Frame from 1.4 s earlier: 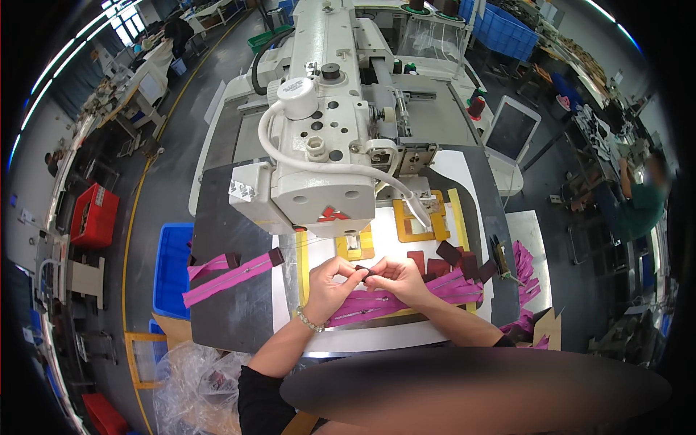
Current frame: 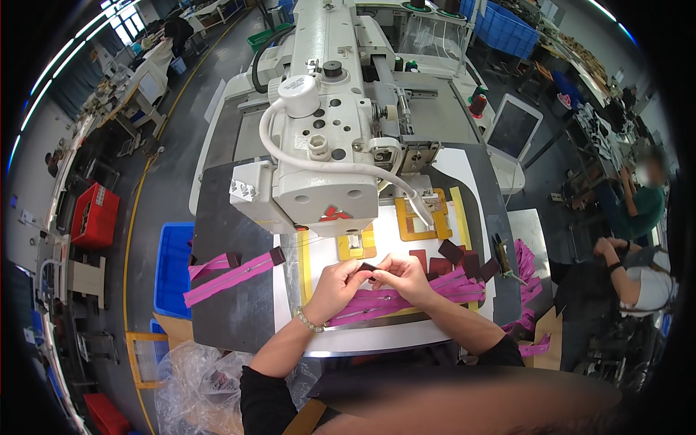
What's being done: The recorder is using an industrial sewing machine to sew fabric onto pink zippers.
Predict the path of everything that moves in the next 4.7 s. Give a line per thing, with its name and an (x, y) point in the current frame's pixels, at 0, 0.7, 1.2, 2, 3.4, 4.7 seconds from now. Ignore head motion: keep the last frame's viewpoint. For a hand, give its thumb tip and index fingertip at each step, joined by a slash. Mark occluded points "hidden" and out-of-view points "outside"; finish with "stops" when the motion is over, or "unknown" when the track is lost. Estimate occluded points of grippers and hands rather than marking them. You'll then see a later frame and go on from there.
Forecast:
dark red fabric tab: (369, 269) (370, 275) (369, 269) (369, 271) (368, 271) (362, 247)
left hand: (369, 274)/(356, 278) (370, 280)/(356, 284) (371, 284)/(368, 279) (367, 273)/(364, 273) (364, 270)/(360, 275) (356, 257)/(351, 264)
right hand: (376, 274)/(374, 274) (374, 281)/(375, 280) (374, 278)/(378, 280) (371, 280)/(378, 280) (370, 279)/(375, 281) (363, 246)/(374, 249)

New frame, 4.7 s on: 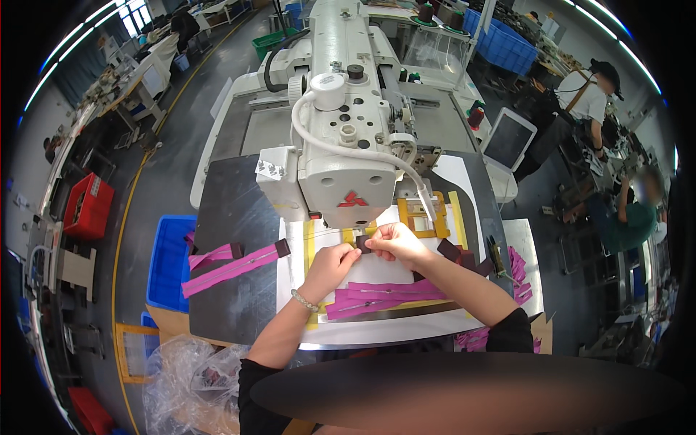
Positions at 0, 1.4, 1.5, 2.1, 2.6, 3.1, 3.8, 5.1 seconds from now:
pink zipper: (400, 289) (400, 289) (400, 289) (400, 289) (400, 289) (400, 289) (401, 296) (422, 249)
left hand: (357, 253)/(352, 261) (354, 267)/(353, 242) (353, 268)/(354, 242) (353, 270)/(354, 243) (352, 265)/(354, 244) (350, 261)/(355, 243) stops
right hand: (365, 242)/(376, 246) (380, 259)/(365, 248) (381, 259)/(366, 247) (383, 258)/(366, 244) (375, 251)/(371, 245) (382, 269)/(369, 243) (393, 308)/(393, 296) (401, 241)/(400, 238)

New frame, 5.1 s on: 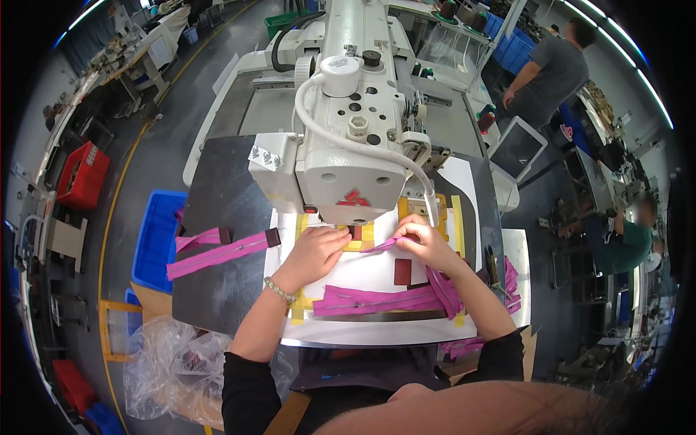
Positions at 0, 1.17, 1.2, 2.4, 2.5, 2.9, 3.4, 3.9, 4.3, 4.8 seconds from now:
pink zipper: (419, 252) (404, 236) (404, 236) (419, 235) (420, 235) (425, 236) (428, 237) (439, 240) (446, 242) (459, 238)
left hand: (339, 253)/(349, 237) (362, 266)/(360, 236) (361, 266)/(360, 237) (360, 266)/(359, 242) (362, 271)/(364, 244) (363, 277)/(365, 247) (362, 276)/(365, 247) (361, 279)/(363, 250) (360, 279)/(363, 251) (358, 280)/(360, 256)
right hand: (398, 241)/(398, 238) (447, 241)/(441, 234) (453, 240)/(446, 234) (388, 248)/(382, 234) (392, 248)/(382, 236) (397, 249)/(385, 239) (397, 248)/(388, 240) (400, 251)/(388, 243) stops

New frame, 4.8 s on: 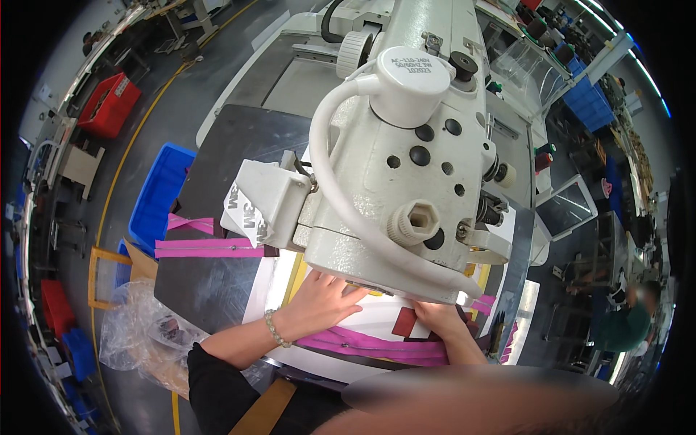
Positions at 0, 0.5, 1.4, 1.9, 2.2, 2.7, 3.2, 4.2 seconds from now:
pink zipper: (478, 303) (481, 303) (474, 298) (464, 293) (465, 298) (460, 293) (457, 297) (452, 292)
left hand: (356, 311)/(366, 288) (357, 312)/(369, 288) (356, 310)/(364, 294) (360, 305)/(368, 287) (348, 314)/(354, 299) (351, 312)/(359, 290) (359, 310)/(375, 286) (360, 310)/(375, 282)

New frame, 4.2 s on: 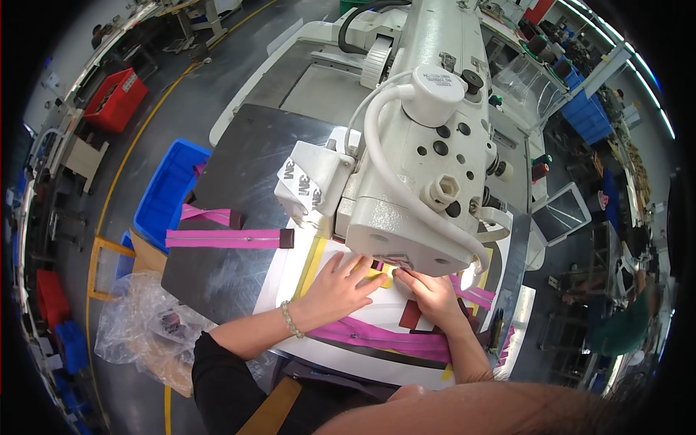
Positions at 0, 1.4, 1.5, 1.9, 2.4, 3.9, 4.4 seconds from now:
pink zipper: (455, 286) (443, 280) (444, 280) (446, 281) (442, 282) stops
left hand: (367, 304)/(383, 276) (357, 275)/(376, 264) (357, 279)/(375, 265) (362, 282)/(376, 263) (363, 280)/(373, 264) (355, 268)/(367, 254) (353, 267)/(368, 253)
right hand: (415, 287)/(400, 274) (401, 288)/(392, 275) (401, 289)/(392, 274) (401, 291)/(391, 274) (386, 282)/(385, 258) (383, 281)/(384, 259) (380, 279)/(381, 262)

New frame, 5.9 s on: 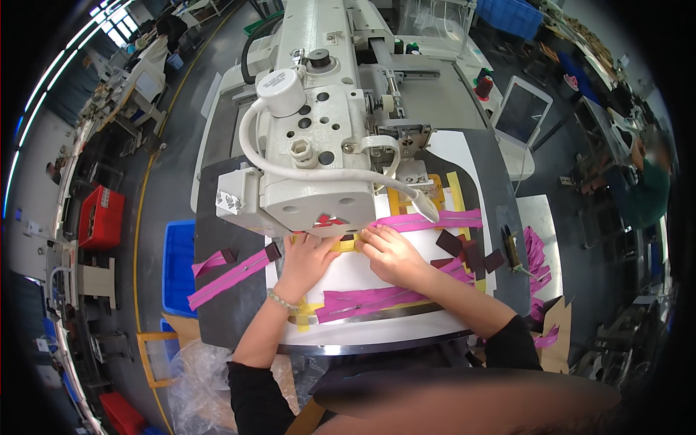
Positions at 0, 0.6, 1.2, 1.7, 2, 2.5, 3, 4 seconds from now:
dark red fabric tab: (348, 237) (348, 237) (348, 237) (348, 237) (348, 237) (348, 237) (348, 239) (346, 259)
pink zipper: (415, 222) (424, 210) (422, 210) (424, 225) (424, 225) (426, 232) (422, 240) (408, 270)
left hand: (334, 254)/(335, 235) (334, 244)/(329, 229) (340, 246)/(332, 225) (344, 258)/(328, 218) (343, 259)/(328, 221) (331, 240)/(324, 235) (331, 237)/(329, 234) (340, 257)/(361, 233)
right hand: (376, 256)/(363, 244) (376, 246)/(365, 236) (377, 242)/(365, 234) (376, 253)/(375, 242) (369, 212)/(375, 188) (384, 237)/(387, 226) (368, 236)/(371, 230) (386, 277)/(357, 257)

